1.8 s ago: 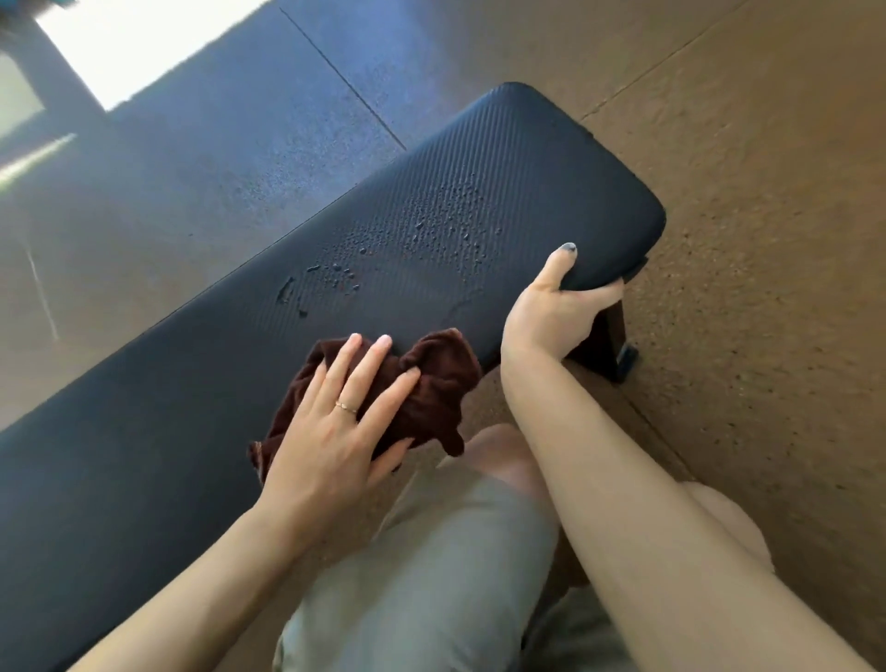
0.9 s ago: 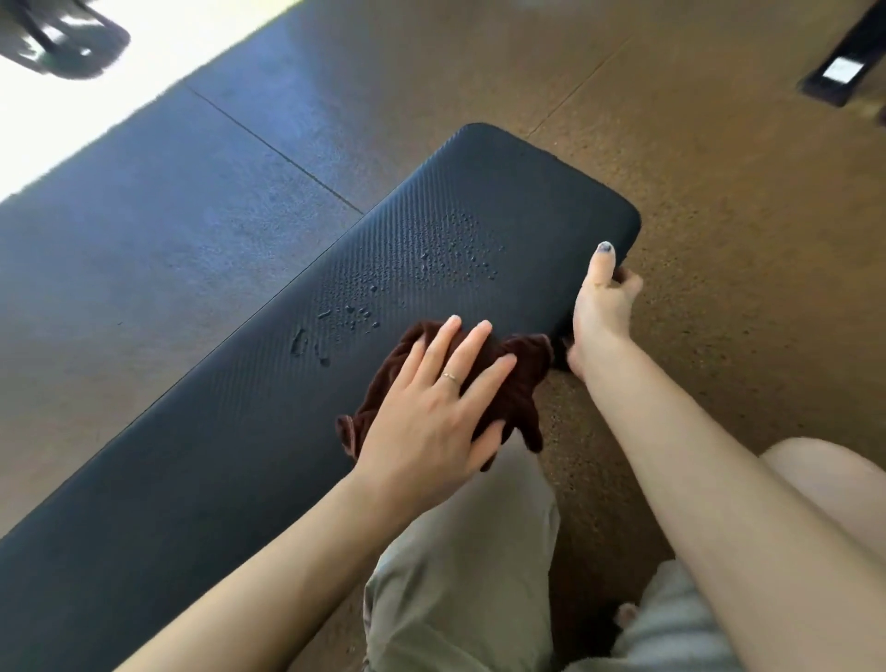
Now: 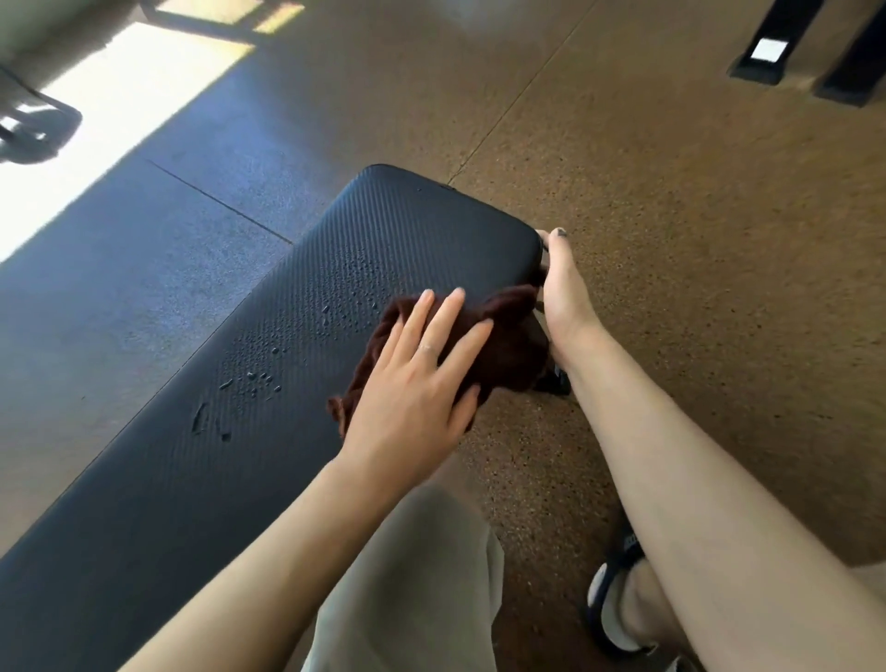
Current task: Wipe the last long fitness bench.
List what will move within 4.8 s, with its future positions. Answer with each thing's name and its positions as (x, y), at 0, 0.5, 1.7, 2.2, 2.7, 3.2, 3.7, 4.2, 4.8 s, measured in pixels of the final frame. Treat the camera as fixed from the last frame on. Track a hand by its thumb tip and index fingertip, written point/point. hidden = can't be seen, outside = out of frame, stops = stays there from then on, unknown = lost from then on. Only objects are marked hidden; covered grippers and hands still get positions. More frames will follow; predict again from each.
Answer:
brown cleaning cloth: (450, 353) (480, 287) (384, 337) (408, 322) (484, 218) (353, 366) (319, 430) (258, 417) (204, 353)
left hand: (470, 382)/(478, 321) (516, 301)/(519, 245) (386, 337)/(390, 304) (424, 326)/(432, 296) (487, 203)/(495, 190) (348, 378)/(354, 347) (310, 436)/(323, 392) (236, 421)/(241, 379) (209, 330)/(204, 324)
right hand: (557, 233)/(513, 237) (577, 240)/(531, 238) (525, 233)/(523, 240) (534, 228)/(515, 239) (541, 232)/(524, 229) (512, 236)/(548, 231) (480, 255)/(543, 231) (483, 259)/(545, 235) (488, 249)/(544, 232)

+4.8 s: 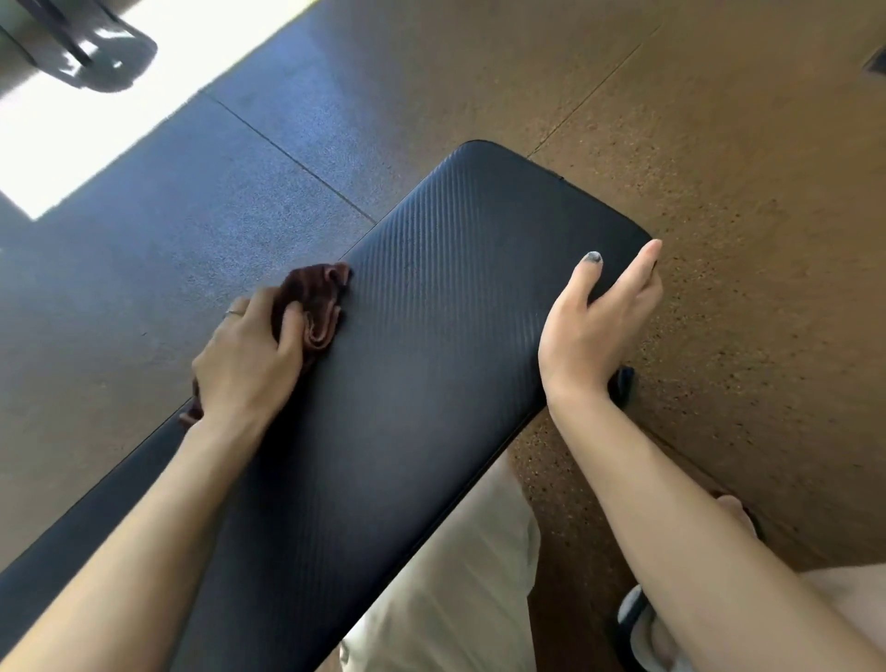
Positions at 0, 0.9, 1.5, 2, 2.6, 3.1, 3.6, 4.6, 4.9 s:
brown cleaning cloth: (284, 326) (472, 343) (465, 319) (388, 299) (402, 226) (544, 319) (398, 369) (286, 337) (353, 293)
left hand: (292, 303)/(285, 294) (519, 376)/(540, 316) (307, 293)/(312, 312) (302, 296)/(315, 302) (304, 296)/(315, 301) (304, 296)/(315, 300) (301, 298)/(313, 303) (183, 368)/(219, 400) (172, 359)/(215, 385)
right hand: (600, 257)/(662, 244) (559, 281)/(584, 233) (438, 306)/(440, 270) (359, 300)/(359, 274) (381, 215)/(387, 203) (544, 312)/(553, 276) (370, 379)/(367, 340) (236, 367)/(242, 334) (325, 294)/(330, 267)

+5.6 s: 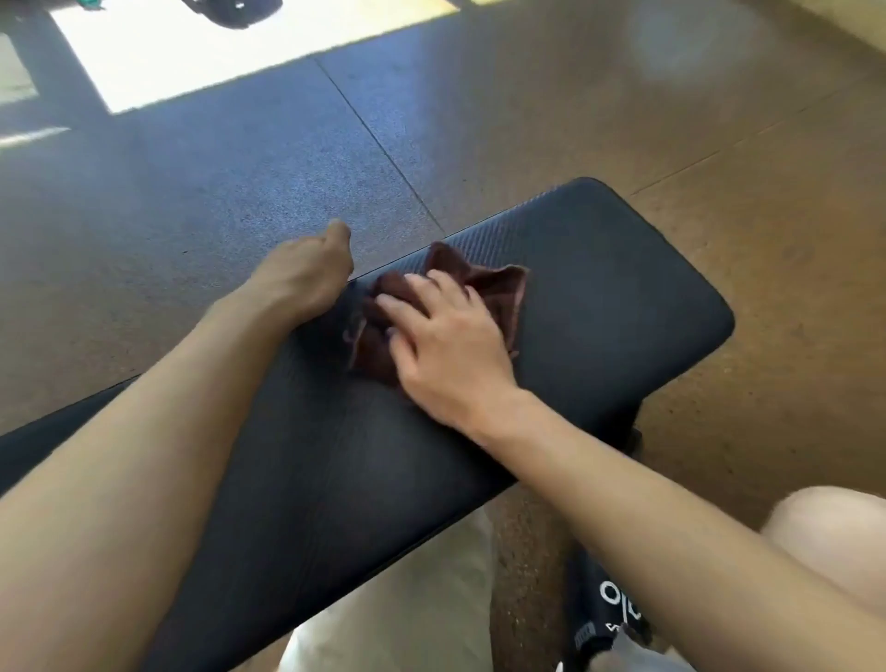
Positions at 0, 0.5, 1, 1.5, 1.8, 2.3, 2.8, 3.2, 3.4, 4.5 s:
brown cleaning cloth: (440, 312) (534, 225) (684, 275) hidden hidden hidden hidden hidden hidden hidden
left hand: (326, 232)/(337, 274) (379, 240)/(360, 262) (719, 170)/(636, 135) unknown
right hand: (394, 328)/(391, 299) (528, 216)/(526, 202) (680, 183)/(659, 215) unknown

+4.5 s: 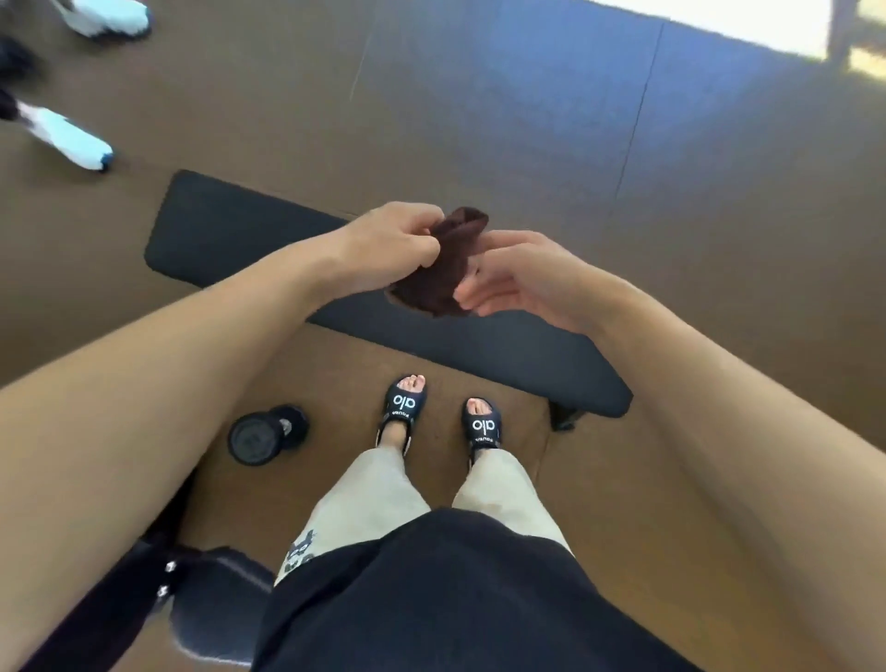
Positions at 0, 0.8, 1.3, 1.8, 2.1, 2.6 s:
brown cleaning cloth: (442, 266) (233, 454) (123, 532) (176, 503) (222, 462) (252, 444)
left hand: (425, 250)/(433, 258) (114, 433)/(101, 418) (146, 553)/(113, 529) (160, 505)/(168, 495) (199, 472)/(200, 464) (235, 445)/(226, 455)
right hand: (477, 280)/(454, 263) (189, 451)/(193, 450) (139, 553)/(117, 540) (194, 498)/(190, 481) (221, 449)/(218, 443) (235, 429)/(243, 425)

